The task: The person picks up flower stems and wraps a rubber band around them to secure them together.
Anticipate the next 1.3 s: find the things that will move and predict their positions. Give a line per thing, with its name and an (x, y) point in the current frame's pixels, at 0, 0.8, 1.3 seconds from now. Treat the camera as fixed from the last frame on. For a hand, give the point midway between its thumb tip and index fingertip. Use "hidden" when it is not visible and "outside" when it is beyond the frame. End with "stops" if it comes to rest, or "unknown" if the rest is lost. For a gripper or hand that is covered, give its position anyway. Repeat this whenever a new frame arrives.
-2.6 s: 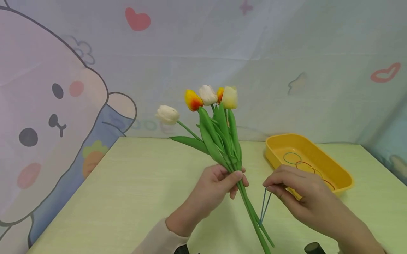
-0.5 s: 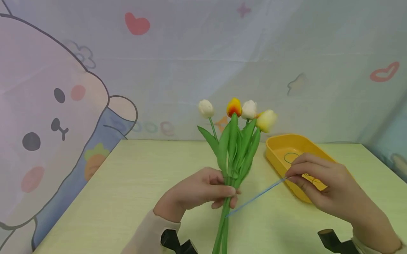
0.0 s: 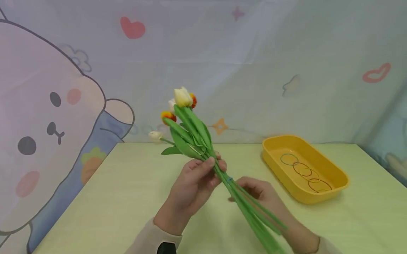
bunch of artificial tulips: (201, 148) (217, 158) (195, 146)
blue rubber band: (230, 181) (257, 178) hidden
left hand: (216, 158) (225, 174) (215, 155)
right hand: (228, 191) (281, 165) unknown

